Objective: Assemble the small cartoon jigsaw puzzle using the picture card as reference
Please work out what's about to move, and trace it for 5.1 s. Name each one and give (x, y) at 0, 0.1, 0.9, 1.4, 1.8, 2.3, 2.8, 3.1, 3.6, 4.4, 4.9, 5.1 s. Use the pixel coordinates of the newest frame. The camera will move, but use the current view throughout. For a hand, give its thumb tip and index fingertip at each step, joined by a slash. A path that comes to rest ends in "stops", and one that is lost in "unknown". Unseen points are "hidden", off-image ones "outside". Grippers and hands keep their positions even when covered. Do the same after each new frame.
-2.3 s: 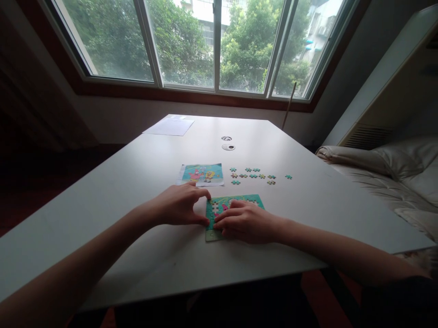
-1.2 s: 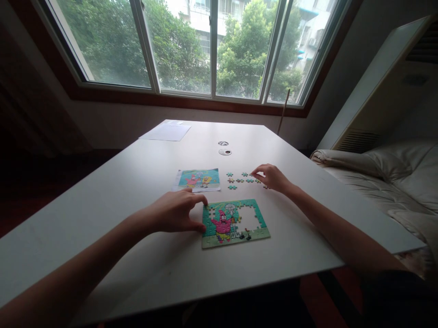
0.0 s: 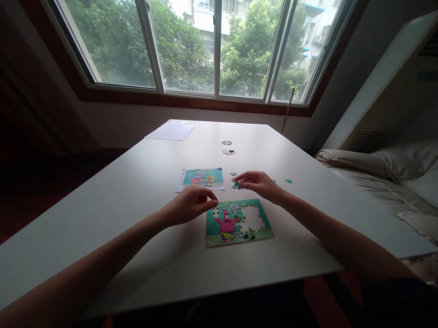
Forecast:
cartoon jigsaw puzzle board: (238, 222) (238, 222) (238, 222) (238, 222) (238, 222) (237, 223) (235, 224) (235, 224) (236, 220) (237, 222) (230, 220) (227, 221)
teal jigsaw piece: (236, 184) (233, 192) (222, 197) (223, 198) (220, 203) (216, 212) (215, 215) (215, 215) (215, 214) hidden hidden hidden
left hand: (217, 203)/(215, 206) (221, 202)/(220, 207) (221, 196)/(220, 200) (223, 198)/(223, 201) (213, 200)/(210, 201) (209, 212)/(205, 206) (208, 212)/(205, 206) (207, 212)/(204, 206) (208, 213)/(212, 213) (209, 218)/(216, 221) (202, 219)/(210, 221) (198, 220)/(208, 222)
right hand: (240, 185)/(235, 181) (234, 194)/(230, 190) (228, 205)/(226, 192) (228, 205)/(227, 197) (224, 209)/(224, 203) (221, 217)/(219, 209) (221, 219)/(217, 218) (224, 221)/(216, 218) (224, 245)/(216, 223) (259, 229)/(244, 199) stops

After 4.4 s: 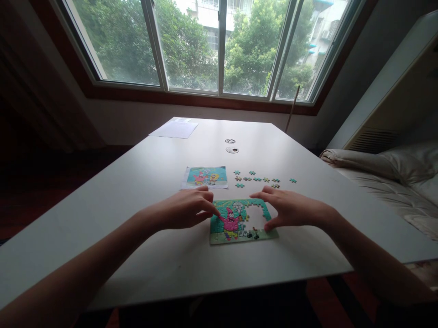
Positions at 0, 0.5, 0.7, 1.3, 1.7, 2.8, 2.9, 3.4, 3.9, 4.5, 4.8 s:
cartoon jigsaw puzzle board: (242, 221) (235, 219) stops
green patterned jigsaw piece: (248, 179) (248, 179) (248, 179) (248, 179) (248, 179) (248, 179) (248, 179) (248, 179) (249, 179) (245, 187) (236, 207)
left hand: (214, 216)/(221, 220) (208, 217)/(215, 220) (204, 218)/(213, 220) (214, 239)/(231, 234) (213, 238)/(231, 234) (216, 238)/(232, 232) (216, 238)/(231, 231) (216, 237)/(232, 232) (215, 237)/(232, 233) (226, 207)/(226, 210) (233, 208)/(231, 211)
right hand: (264, 229)/(249, 198) (265, 231)/(253, 201) (263, 229)/(250, 199) (262, 229)/(250, 199) (262, 229)/(250, 199) (262, 229)/(252, 200) (262, 229)/(252, 200) (262, 228)/(251, 201) (252, 180)/(249, 178) (249, 188)/(248, 187) (237, 204)/(233, 196)

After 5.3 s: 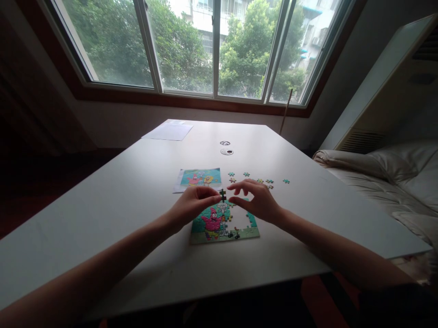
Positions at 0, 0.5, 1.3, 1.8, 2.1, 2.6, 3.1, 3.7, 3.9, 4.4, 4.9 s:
green patterned jigsaw piece: (223, 195) (228, 192) (231, 224) (230, 223) (228, 224) (228, 225) hidden hidden hidden hidden hidden
left hand: (223, 198)/(221, 203) (221, 199)/(220, 202) (214, 214)/(213, 212) (215, 219)/(213, 213) (214, 219)/(213, 214) (215, 219)/(213, 214) (218, 234)/(229, 230) (217, 238)/(232, 233) stops
right hand: (229, 201)/(228, 190) (232, 199)/(231, 189) (233, 227)/(234, 219) (233, 229)/(233, 221) (230, 228)/(230, 225) (232, 227)/(231, 226) (256, 231)/(245, 207) unknown

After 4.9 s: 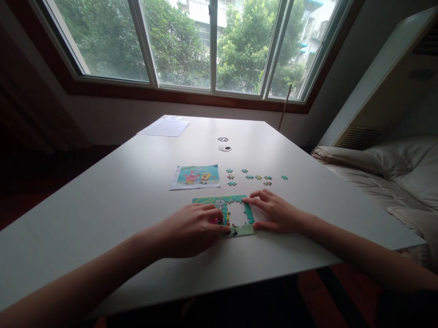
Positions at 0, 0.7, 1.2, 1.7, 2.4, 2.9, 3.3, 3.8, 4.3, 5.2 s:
yellow and teal jigsaw piece: (267, 183) (268, 184) (269, 188) (267, 187) (256, 199) (231, 213) (231, 215) (230, 215) (230, 217) hidden
left hand: (215, 235)/(230, 234) (214, 225)/(223, 223) (214, 221)/(221, 217) (213, 220)/(221, 216) (215, 225)/(226, 218) (214, 225)/(226, 217) (214, 226)/(226, 218) (214, 225)/(225, 218) (215, 226)/(227, 218) (220, 230)/(234, 219)
right hand: (253, 228)/(243, 201) (270, 186)/(267, 185) (271, 186)/(267, 186) (271, 190)/(264, 188) (254, 199)/(249, 196) (231, 212)/(229, 209) (231, 212)/(229, 212) (231, 214)/(229, 212) (235, 215)/(232, 214) (272, 177)/(268, 177)

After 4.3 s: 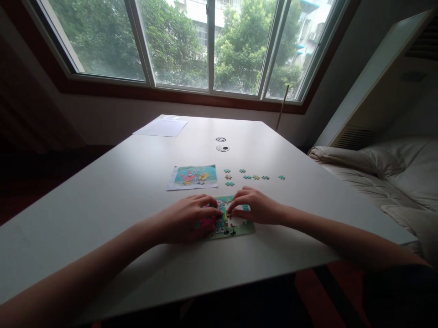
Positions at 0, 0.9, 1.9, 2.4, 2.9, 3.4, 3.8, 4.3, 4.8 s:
yellow jigsaw piece: (257, 177) (257, 177) (258, 185) (258, 185) (258, 186) (237, 210) (234, 213) stops
right hand: (233, 215)/(230, 214) (270, 177)/(266, 176) (262, 182)/(255, 182) (260, 187)/(254, 185) (262, 188)/(260, 186) (240, 212)/(239, 209) (239, 213)/(237, 210) (237, 213)/(235, 215) (239, 213)/(236, 214)

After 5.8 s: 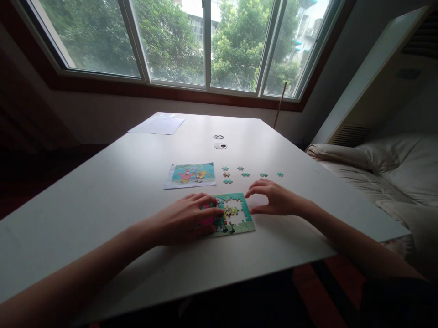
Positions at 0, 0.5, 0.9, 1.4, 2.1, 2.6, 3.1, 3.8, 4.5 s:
right hand: (251, 214)/(246, 201) (251, 220)/(245, 204) (251, 224)/(241, 199) (250, 225)/(241, 199) (251, 225)/(241, 200) (251, 224)/(241, 199) (248, 202)/(242, 194) (229, 175)/(229, 175) (233, 176)/(233, 177)

